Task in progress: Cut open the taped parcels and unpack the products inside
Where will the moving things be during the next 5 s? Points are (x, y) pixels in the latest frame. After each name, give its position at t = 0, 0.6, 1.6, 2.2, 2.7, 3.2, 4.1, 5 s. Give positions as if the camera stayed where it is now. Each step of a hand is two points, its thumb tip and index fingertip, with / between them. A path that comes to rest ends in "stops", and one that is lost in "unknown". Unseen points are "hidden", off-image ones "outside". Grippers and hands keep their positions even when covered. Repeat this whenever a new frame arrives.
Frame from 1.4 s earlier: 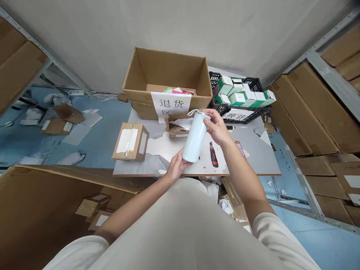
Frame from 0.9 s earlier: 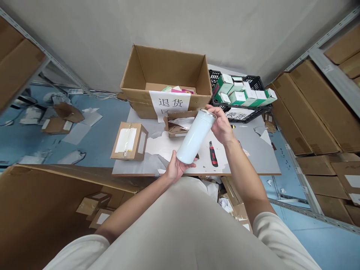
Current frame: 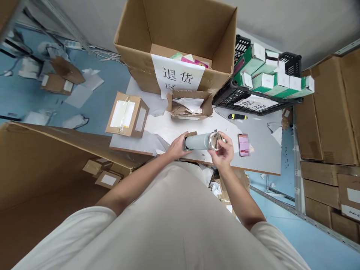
light blue bottle: (202, 142) (188, 144) (188, 143) hidden hidden hidden hidden hidden
green and white product box: (188, 143) (189, 147) (190, 144) (191, 144) (187, 143) (240, 113) hidden (285, 72)
opened cardboard parcel with paper filling: (190, 106) (190, 106) (190, 106) (190, 106) (190, 106) (190, 106) (192, 109) (191, 118)
left hand: (193, 152)/(189, 132) (190, 151)/(188, 134) (188, 154)/(191, 134) (189, 153)/(191, 140) (184, 153)/(186, 135) (178, 118)/(180, 115) (178, 120)/(182, 119) (176, 132)/(170, 121)
right hand: (207, 152)/(216, 142) (191, 147)/(188, 143) (196, 145)/(191, 145) (195, 153)/(198, 140) (188, 150)/(188, 143) (251, 115)/(261, 108) unknown

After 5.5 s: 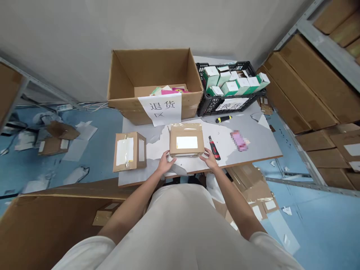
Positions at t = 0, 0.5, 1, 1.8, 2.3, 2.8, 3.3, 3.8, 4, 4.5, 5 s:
opened cardboard parcel with paper filling: (186, 140) (196, 140) (268, 198) hidden hidden hidden hidden hidden hidden hidden hidden
taped cardboard parcel with white labels: (129, 151) (129, 151) (129, 151) (129, 151) (127, 152) (137, 150) (188, 144) (187, 144) (187, 144) (187, 149) (187, 149)
left hand: (175, 158)/(169, 149) (182, 157)/(175, 144) (242, 198)/(244, 184) (168, 161)/(163, 161) unknown
right hand: (199, 155)/(205, 146) (207, 168)/(212, 155) (278, 230)/(282, 228) (206, 154)/(202, 149) (130, 139)/(131, 129) (146, 135)/(146, 131) (204, 151)/(205, 142) (202, 152)/(205, 141) (200, 152)/(201, 143) (202, 155)/(204, 145) (201, 160)/(202, 149)

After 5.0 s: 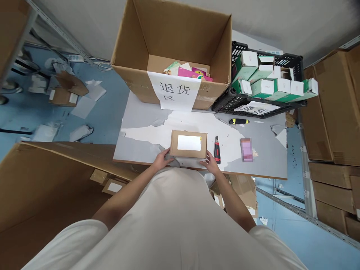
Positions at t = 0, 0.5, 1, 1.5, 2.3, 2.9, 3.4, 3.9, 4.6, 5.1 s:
red and black utility knife: (217, 150) (217, 150) (217, 150) (217, 150) (217, 150) (217, 150) (216, 147) (207, 146) (191, 144) (220, 147)
left hand: (175, 159)/(172, 148) (173, 148)/(173, 144) (175, 155)/(172, 142) (172, 146)/(171, 148) (174, 156)/(173, 152) (178, 149)/(174, 144) (180, 148)/(178, 143) (184, 154)/(186, 149) (181, 155)/(186, 149) (180, 155)/(185, 149)
right hand: (200, 161)/(204, 149) (206, 152)/(207, 145) (208, 153)/(208, 145) (205, 149)/(203, 146) (202, 160)/(201, 152) (207, 146)/(205, 152) (212, 151)/(218, 147) unknown

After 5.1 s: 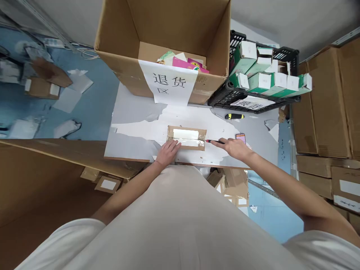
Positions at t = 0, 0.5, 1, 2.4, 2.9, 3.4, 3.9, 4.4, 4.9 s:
red and black utility knife: (217, 143) (221, 146) (219, 147) (206, 128) (202, 154) (212, 136) (210, 147) (209, 151) (209, 159)
left hand: (175, 151)/(181, 145) (184, 152)/(183, 131) (186, 150)/(183, 129) (177, 151)/(172, 149) (183, 119)/(184, 112) (171, 140)/(161, 129) (178, 148)/(179, 122) stops
right hand: (228, 146)/(210, 142) (220, 152)/(221, 144) (217, 155)/(216, 146) (206, 129)/(206, 127) (203, 152)/(201, 151) (210, 140)/(210, 135) (208, 154)/(211, 144) (209, 159)/(208, 148) (209, 168)/(208, 155)

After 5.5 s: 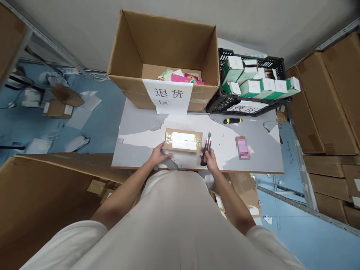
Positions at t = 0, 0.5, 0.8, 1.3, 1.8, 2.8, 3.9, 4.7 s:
red and black utility knife: (206, 149) (205, 143) (205, 148) (209, 147) (197, 140) (207, 143) (212, 150) (217, 155)
left hand: (173, 153)/(166, 138) (170, 142)/(169, 148) (171, 155)/(170, 148) (168, 146)/(166, 146) (173, 151)/(177, 148) (172, 151)/(178, 148) (183, 153)/(182, 131) (180, 141)/(175, 126)
right hand: (207, 150)/(206, 149) (205, 144)/(205, 143) (204, 151)/(204, 148) (208, 150)/(208, 148) (198, 145)/(196, 137) (215, 145)/(201, 141) (213, 155)/(212, 146) (216, 157)/(216, 154)

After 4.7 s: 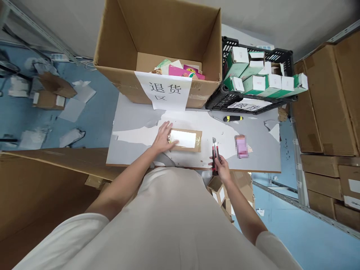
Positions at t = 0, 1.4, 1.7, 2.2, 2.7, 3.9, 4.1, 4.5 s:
red and black utility knife: (215, 155) (201, 154) (207, 137) (208, 151) (208, 152) (217, 153) (211, 145) hidden
left hand: (177, 141)/(173, 125) (177, 122)/(177, 119) (163, 144)/(161, 147) (178, 156)/(176, 132) (178, 156)/(177, 132) (180, 155)/(176, 133) (176, 156)/(178, 144) (174, 160)/(177, 149)
right hand: (215, 158)/(214, 154) (203, 152)/(203, 153) (207, 138)/(208, 137) (208, 155)/(211, 146) (208, 158)/(210, 148) (218, 160)/(220, 152) (208, 153)/(211, 145) (193, 146)/(195, 133)

